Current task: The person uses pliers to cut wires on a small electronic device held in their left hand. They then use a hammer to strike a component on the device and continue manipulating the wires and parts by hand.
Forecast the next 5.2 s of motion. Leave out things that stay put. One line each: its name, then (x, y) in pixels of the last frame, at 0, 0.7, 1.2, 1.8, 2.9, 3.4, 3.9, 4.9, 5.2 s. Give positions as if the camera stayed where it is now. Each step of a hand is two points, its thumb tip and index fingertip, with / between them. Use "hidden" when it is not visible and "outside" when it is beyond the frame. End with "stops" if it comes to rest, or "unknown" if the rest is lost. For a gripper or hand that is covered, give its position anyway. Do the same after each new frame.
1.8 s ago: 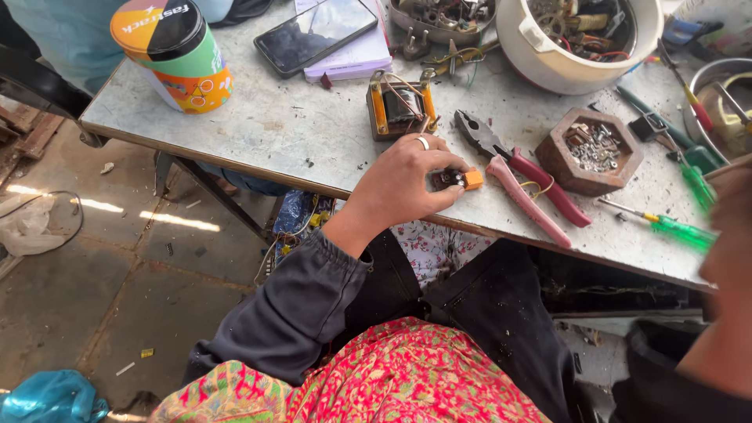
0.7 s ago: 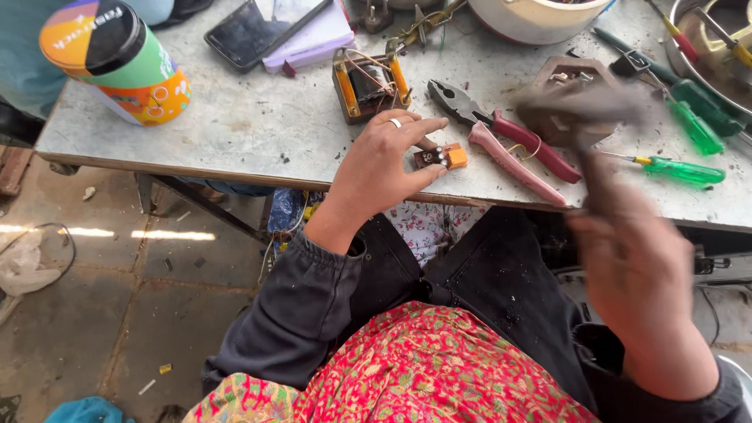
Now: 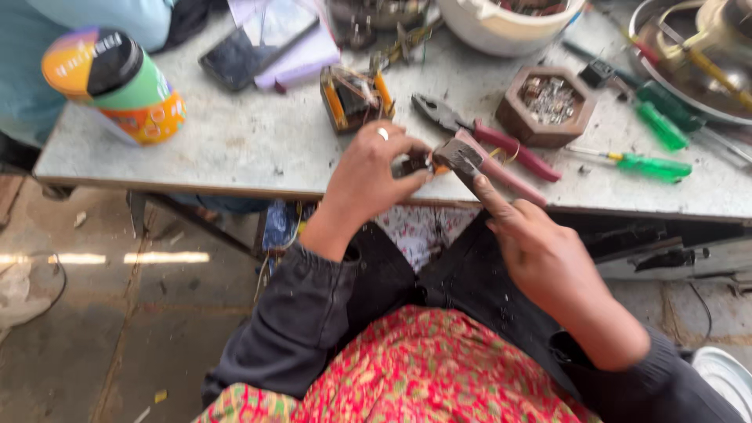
small circuit board with orange component: (423, 163) (427, 160) (430, 162) (427, 162) (423, 165) (427, 161) (421, 168) (436, 173) (467, 153)
hammer with dark handle: (491, 197) (554, 178) (504, 191) (520, 209) (542, 198) (630, 134) (621, 125) (630, 124) (630, 124)
left hand: (427, 173)/(424, 148) (428, 172)/(423, 150) (430, 173)/(425, 151) (429, 172)/(426, 151) (433, 177)/(427, 149) (437, 168)/(432, 148) (437, 174)/(422, 156) (420, 164)/(424, 150) (443, 187)/(447, 157)
right hand: (509, 228)/(491, 172) (526, 216)/(526, 168) (507, 220)/(500, 168) (508, 233)/(509, 186) (531, 228)/(545, 177) (619, 158)/(629, 118) (598, 115)/(604, 88) (440, 194)/(441, 161) (481, 166)/(477, 141)

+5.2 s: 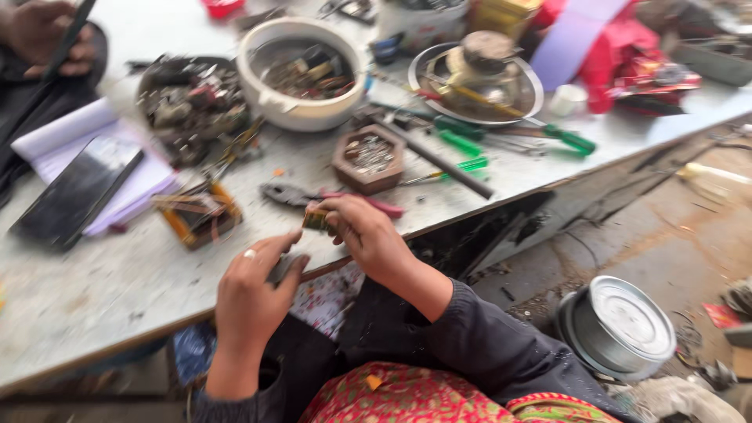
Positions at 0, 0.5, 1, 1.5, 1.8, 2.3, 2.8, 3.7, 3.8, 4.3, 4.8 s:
small circuit board with orange component: (315, 220) (346, 272) (359, 282) (363, 279) (361, 281) (352, 299) (356, 306) (358, 307) (358, 308) (365, 305) (370, 291)
left hand: (304, 258)/(296, 231) (341, 280)/(335, 260) (338, 287)/(336, 266) (354, 289)/(340, 250) (344, 288)/(335, 247) (336, 307)/(338, 260) (341, 321)/(338, 269) (344, 323)/(338, 271) (345, 324)/(339, 271) (357, 318)/(348, 271) (370, 307)/(361, 261)
right hand: (331, 225)/(320, 207) (359, 275)/(349, 263) (368, 298)/(359, 272) (367, 309)/(364, 277) (378, 315)/(378, 269) (381, 294)/(379, 279) (394, 285)/(380, 291) (377, 289)/(386, 279) (376, 289)/(385, 278) (390, 293)/(396, 281) (387, 315)/(392, 290)

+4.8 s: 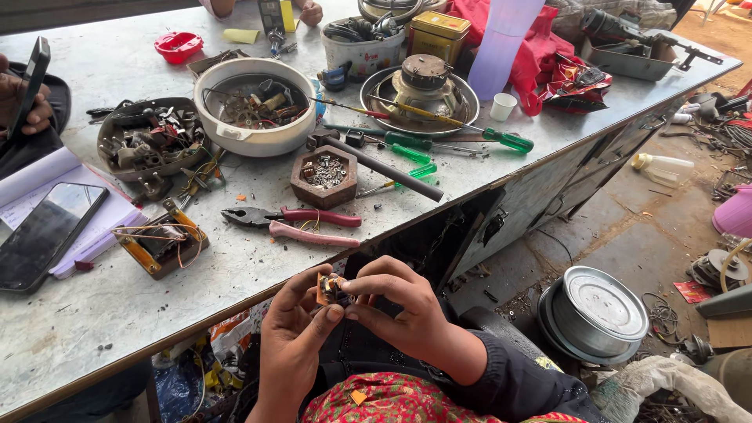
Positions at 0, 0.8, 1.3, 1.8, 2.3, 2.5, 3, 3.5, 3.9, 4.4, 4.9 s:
small circuit board with orange component: (333, 293) (338, 296) (342, 292) (340, 299) (321, 310) (316, 306) (304, 299) (316, 320) (318, 317) (321, 315) (338, 301)
left hand: (336, 309)/(325, 268) (321, 305)/(333, 263) (346, 317)/(338, 270) (349, 320)/(338, 277) (332, 322)/(315, 287) (325, 322)/(307, 287) (308, 317)/(295, 280) (308, 319)/(329, 294) (292, 305)/(323, 306) (302, 303)/(329, 307) (335, 310)/(340, 290)
right hand: (349, 312)/(349, 287) (366, 281)/(357, 270) (358, 297)/(348, 270) (352, 304)/(353, 286) (339, 316)/(340, 308) (347, 323)/(334, 316) (342, 327)/(315, 315) (333, 321)/(326, 301) (338, 316)/(326, 298) (337, 325)/(331, 303) (358, 294)/(354, 278)

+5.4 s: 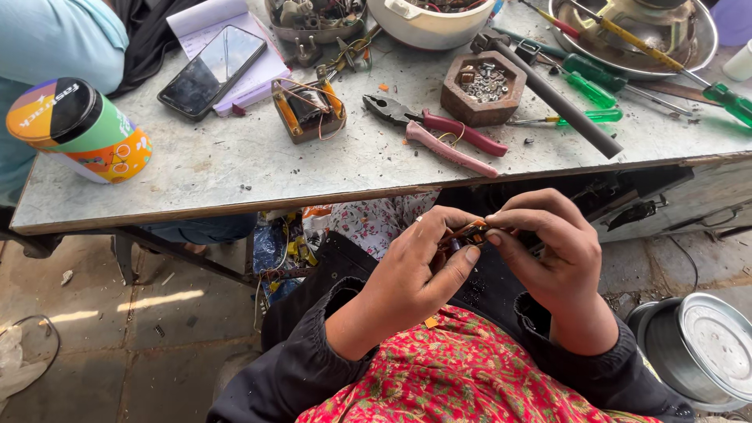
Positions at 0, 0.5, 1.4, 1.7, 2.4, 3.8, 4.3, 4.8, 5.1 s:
small circuit board with orange component: (465, 236) (464, 239) (465, 240) (463, 237) (459, 230) (449, 226) (423, 212) (446, 224) (456, 239)
left hand: (473, 252)/(472, 223) (476, 255)/(472, 229) (479, 256)/(473, 229) (479, 254)/(471, 233) (462, 239)/(465, 226) (464, 242)/(462, 223) (421, 222)/(431, 209) (456, 242)/(456, 222) (465, 250)/(466, 221)
right hand: (491, 233)/(496, 217) (490, 233)/(492, 222) (490, 228)/(490, 216) (489, 234)/(485, 224) (488, 246)/(484, 226) (488, 226)/(480, 228) (454, 240)/(472, 221) (471, 226)/(480, 218) (480, 223)/(465, 229)

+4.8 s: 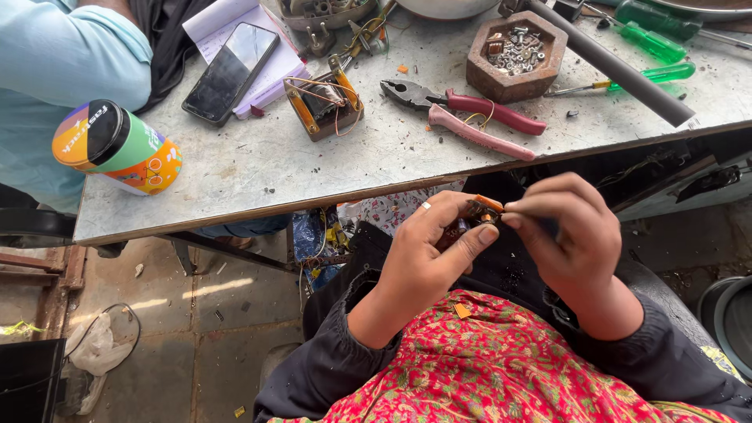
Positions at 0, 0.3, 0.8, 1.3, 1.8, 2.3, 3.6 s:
small circuit board with orange component: (481, 214) (493, 229) (473, 213) (508, 223) (480, 218) (497, 221) (516, 236)
left hand: (492, 234)/(491, 211) (502, 242)/(502, 211) (466, 225)/(480, 214) (502, 239)/(517, 208) (495, 239)/(490, 199) (508, 246)/(510, 213) (504, 238)/(500, 233)
right hand: (509, 213)/(519, 205) (520, 210)/(503, 217) (492, 237)/(507, 214) (537, 201)/(530, 205) (511, 214)/(507, 194) (526, 224)/(533, 217) (531, 215)/(533, 216)

